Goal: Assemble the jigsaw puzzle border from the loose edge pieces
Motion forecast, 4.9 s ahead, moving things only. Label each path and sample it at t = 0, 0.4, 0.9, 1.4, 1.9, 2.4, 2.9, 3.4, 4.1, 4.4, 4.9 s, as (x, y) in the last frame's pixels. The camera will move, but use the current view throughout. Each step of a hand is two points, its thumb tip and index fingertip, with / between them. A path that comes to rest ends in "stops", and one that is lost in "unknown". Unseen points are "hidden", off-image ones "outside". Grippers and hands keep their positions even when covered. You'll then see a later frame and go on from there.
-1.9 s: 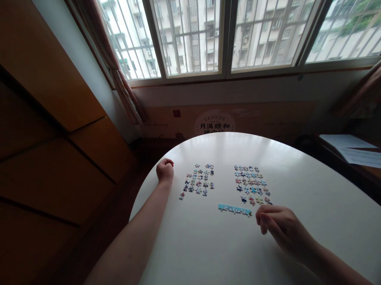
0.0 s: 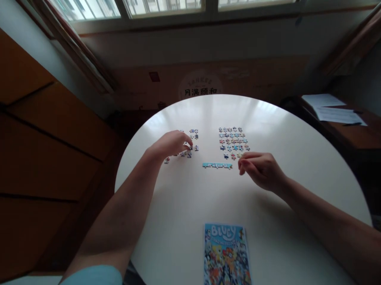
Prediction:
left hand: (186, 150)/(192, 149) (186, 149)/(192, 147) (182, 144)/(187, 143) (177, 139)/(185, 141) (170, 130)/(178, 132) (156, 126)/(162, 127) (143, 130)/(148, 131) (147, 128)/(151, 131) stops

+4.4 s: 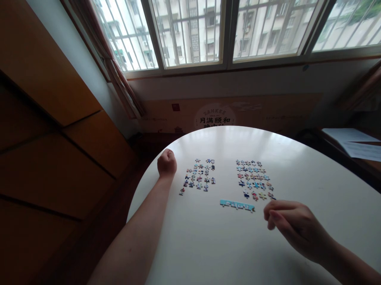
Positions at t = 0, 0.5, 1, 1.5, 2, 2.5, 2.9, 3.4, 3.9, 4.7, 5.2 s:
left hand: (170, 154)/(173, 157) (170, 154)/(173, 157) (170, 154)/(173, 157) (171, 153)/(174, 157) (171, 153)/(175, 157) (172, 154)/(176, 157) (171, 154)/(175, 158) (170, 154)/(174, 158) (169, 154)/(173, 158) (175, 153)/(178, 157) (177, 152)/(180, 156)
right hand: (272, 212)/(275, 234) (272, 212)/(274, 233) (272, 212)/(275, 233) (272, 212)/(274, 233) (272, 213)/(274, 234) (272, 213)/(274, 234) (272, 213)/(274, 234) (272, 213)/(274, 234) (273, 213)/(274, 234) (271, 209)/(274, 230) (274, 204)/(276, 226)

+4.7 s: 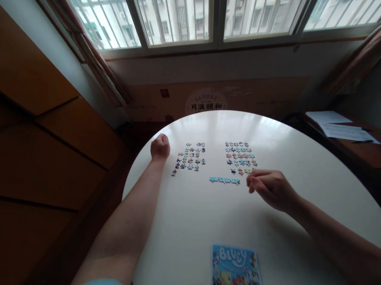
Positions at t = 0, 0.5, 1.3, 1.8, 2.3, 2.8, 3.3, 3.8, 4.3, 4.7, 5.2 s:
left hand: (164, 138)/(167, 142) (166, 137)/(169, 141) (168, 138)/(169, 143) (170, 139)/(169, 143) (165, 140)/(169, 141) (166, 145)/(168, 144) (167, 145)/(171, 145) (170, 141)/(174, 144) (168, 141)/(174, 142) (168, 141)/(173, 141) (177, 144)/(183, 142)
right hand: (251, 179)/(253, 196) (254, 175)/(255, 193) (250, 180)/(253, 199) (250, 179)/(254, 198) (253, 177)/(255, 195) (253, 177)/(255, 195) (253, 178)/(255, 196) (252, 172)/(255, 190) stops

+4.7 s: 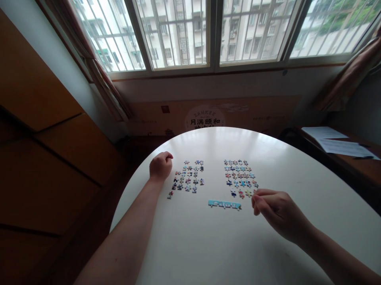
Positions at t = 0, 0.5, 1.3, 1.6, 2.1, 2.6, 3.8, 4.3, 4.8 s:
small jigsaw edge piece: (185, 168) (185, 168) (185, 168) (185, 168) (185, 168) (185, 169) (229, 175) (232, 197) (237, 199)
left hand: (167, 159)/(172, 159) (176, 162)/(182, 160) (177, 162)/(182, 161) (176, 162)/(181, 160) (179, 162)/(181, 162) (185, 168)/(185, 168) (228, 176)/(227, 172) (229, 195)/(230, 193) (235, 201)/(234, 197)
right hand: (255, 198)/(259, 219) (253, 198)/(259, 220) (255, 198)/(259, 219) (255, 198)/(259, 220) (254, 198)/(259, 220) (254, 199)/(259, 220) (252, 198)/(246, 194) (240, 206)/(238, 201) (241, 206)/(239, 205)

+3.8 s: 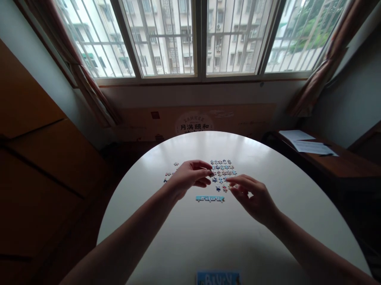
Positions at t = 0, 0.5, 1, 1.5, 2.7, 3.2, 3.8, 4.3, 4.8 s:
small jigsaw edge piece: (213, 171) (216, 190) (220, 191) (228, 196) (223, 201) stops
left hand: (212, 172)/(211, 169) (213, 189)/(214, 188) (219, 194)/(218, 191) (211, 195)/(220, 193) (217, 204)/(226, 202) (215, 204)/(224, 203) (214, 203)/(224, 201) (204, 191)/(213, 190) (200, 190)/(209, 189)
right hand: (231, 189)/(227, 186) (222, 197)/(220, 193) (223, 197)/(221, 196) (229, 196)/(228, 198) (227, 205)/(224, 207) (233, 195)/(228, 196) (228, 202)/(225, 204) stops

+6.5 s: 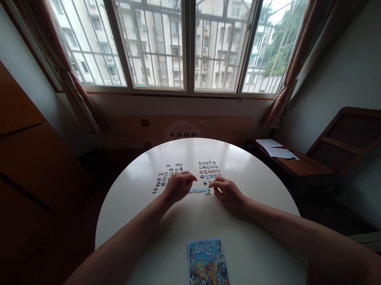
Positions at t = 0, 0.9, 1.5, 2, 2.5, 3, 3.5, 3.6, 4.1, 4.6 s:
left hand: (190, 181)/(197, 183) (186, 187)/(196, 192) (186, 189)/(194, 192) (185, 188)/(193, 191) (187, 190)/(193, 195) (191, 192)/(194, 195) (193, 194)/(196, 195) (194, 194)/(197, 195) (198, 178)/(198, 181) (169, 163)/(171, 166)
right hand: (216, 190)/(209, 190) (214, 193)/(208, 195) (217, 193)/(206, 191) (217, 193)/(205, 191) (214, 194)/(205, 193) (216, 194)/(205, 192) (215, 195)/(206, 193) (216, 194)/(206, 192) (219, 183)/(209, 180) (210, 180)/(208, 183)

